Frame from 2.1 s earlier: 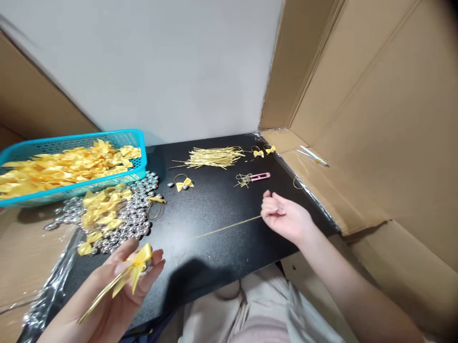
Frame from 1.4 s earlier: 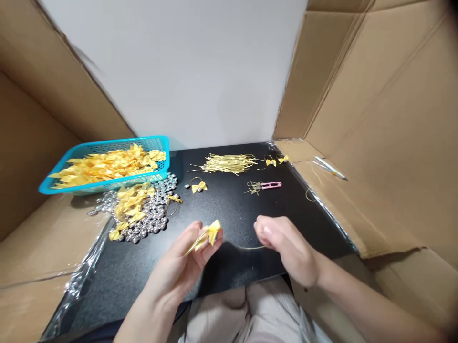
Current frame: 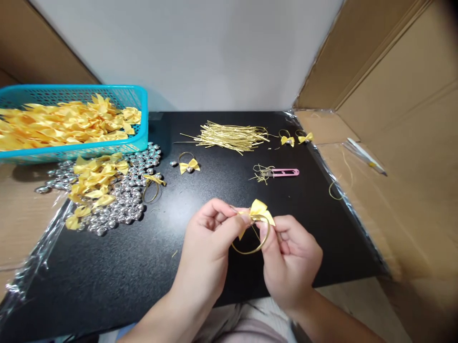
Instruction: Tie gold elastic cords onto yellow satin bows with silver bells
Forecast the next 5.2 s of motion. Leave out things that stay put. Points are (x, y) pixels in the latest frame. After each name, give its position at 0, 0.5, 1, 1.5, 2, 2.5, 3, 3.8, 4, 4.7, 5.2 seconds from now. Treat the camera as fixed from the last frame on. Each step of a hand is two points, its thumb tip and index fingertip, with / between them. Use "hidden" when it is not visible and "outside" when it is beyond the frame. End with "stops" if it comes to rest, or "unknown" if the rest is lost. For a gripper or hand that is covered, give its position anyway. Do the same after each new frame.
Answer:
left hand: (254, 215)/(233, 221) (252, 215)/(231, 223) (250, 227)/(242, 241) (252, 228)/(238, 243) (259, 220)/(234, 228) (255, 215)/(237, 223) (261, 221)/(238, 224) (261, 221)/(240, 221) (256, 219)/(238, 222) (255, 217)/(237, 220) (257, 224)/(250, 227)
right hand: (260, 225)/(262, 246) (260, 226)/(268, 250) (262, 230)/(268, 253) (263, 238)/(268, 259) (263, 221)/(274, 243) (262, 219)/(275, 239) (264, 217)/(280, 237) (261, 219)/(271, 235) (275, 217)/(280, 238) (272, 225)/(272, 243) (268, 226)/(270, 245)

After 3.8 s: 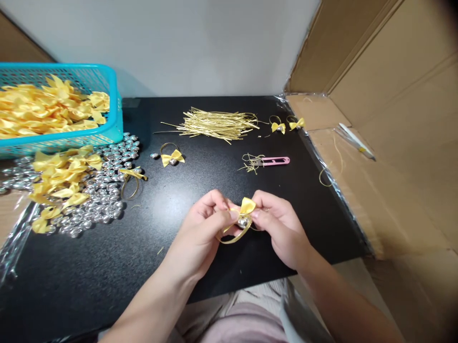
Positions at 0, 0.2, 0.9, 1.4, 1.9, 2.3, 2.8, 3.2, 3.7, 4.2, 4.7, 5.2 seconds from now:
yellow bow with silver bell and gold loop: (245, 211) (245, 209) (244, 212) (246, 214) (250, 222) (253, 225) (253, 225) (252, 223) (255, 234) (255, 235) (254, 233) (252, 231)
left hand: (247, 213)/(225, 214) (243, 211)/(223, 216) (241, 209)/(223, 214) (243, 217)/(234, 220) (242, 224)/(243, 234) (238, 232)/(248, 254) (239, 230)/(248, 250) (244, 224)/(243, 236) (246, 235)/(241, 252) (242, 234)/(237, 251) (249, 231)/(244, 245) (249, 229)/(236, 232)
right hand: (248, 211)/(259, 227) (263, 208)/(268, 228) (259, 217)/(259, 235) (255, 217)/(257, 237) (256, 222)/(255, 238) (260, 223)/(254, 235) (258, 223)/(255, 235) (258, 221)/(255, 236) (264, 231)/(258, 244) (265, 235)/(256, 244) (260, 235)/(254, 246) (258, 234)/(258, 251)

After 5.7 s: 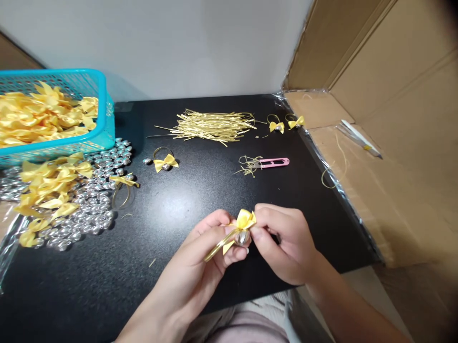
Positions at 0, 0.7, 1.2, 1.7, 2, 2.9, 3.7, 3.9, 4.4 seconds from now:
yellow bow with silver bell and gold loop: (244, 226) (248, 226) (247, 225) (249, 228) (251, 229) (245, 225) (232, 211) (227, 208) (228, 202)
left hand: (245, 232)/(231, 226) (254, 233)/(233, 232) (252, 230)/(234, 234) (252, 232)/(253, 233) (253, 233)/(256, 233) (240, 229)/(255, 228) (230, 220)/(232, 203) (228, 218)/(226, 204) (225, 205)/(220, 198)
right hand: (252, 227)/(259, 249) (253, 227)/(259, 250) (254, 226)/(261, 249) (254, 229)/(263, 252) (254, 229)/(265, 251) (247, 226)/(249, 234) (235, 217)/(225, 223) (228, 211)/(225, 222) (250, 186)/(258, 186)

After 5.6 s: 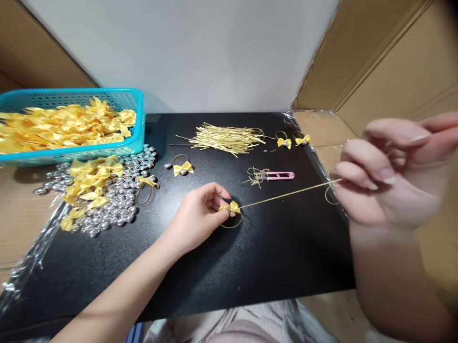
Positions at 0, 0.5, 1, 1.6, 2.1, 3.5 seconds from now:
gold cord with needle: (290, 194) (299, 195) (307, 196) (257, 212) (259, 210) (279, 216)

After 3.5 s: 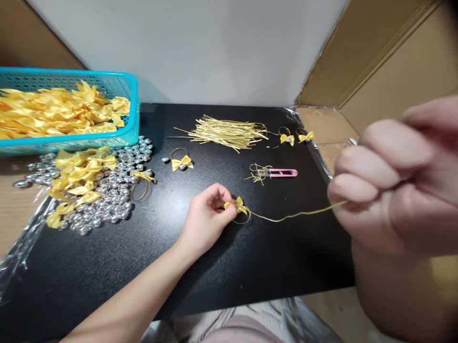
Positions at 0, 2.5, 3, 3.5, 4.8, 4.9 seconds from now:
yellow bow with silver bell and gold loop: (239, 207) (256, 229) (256, 230) (256, 228) (243, 205) (244, 207)
gold cord with needle: (293, 216) hidden hidden hidden (261, 210) (262, 210)
left hand: (238, 208)/(228, 206) (259, 241)/(258, 230) (259, 242)/(257, 234) (262, 244)/(260, 226) (246, 208)/(249, 201) (244, 206)/(250, 201)

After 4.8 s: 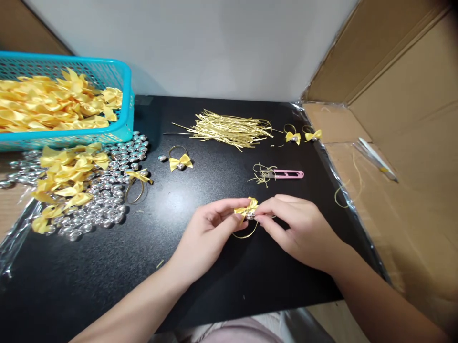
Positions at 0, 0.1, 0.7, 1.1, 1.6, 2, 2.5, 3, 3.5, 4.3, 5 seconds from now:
yellow bow with silver bell and gold loop: (247, 211) (248, 212) (252, 215) (250, 219) (251, 220) (251, 221) (252, 232) (252, 243) (242, 230) stops
gold cord with needle: (266, 216) (268, 216) (265, 207) (266, 210) (268, 213) (283, 202) (287, 206) (292, 211) (262, 228) (256, 219) (268, 216)
left hand: (250, 214)/(254, 206) (249, 212)/(254, 206) (257, 222)/(259, 208) (257, 224)/(261, 206) (255, 222)/(263, 207) (249, 214)/(251, 209) (252, 225)/(252, 220) (253, 228)/(258, 230) (254, 227)/(247, 214) (247, 217)/(241, 209) (244, 225)/(234, 230)
right hand: (259, 214)/(257, 222) (260, 213)/(258, 221) (268, 203)/(267, 215) (259, 214)/(260, 223) (260, 212)/(262, 222) (300, 177)/(300, 185) unknown

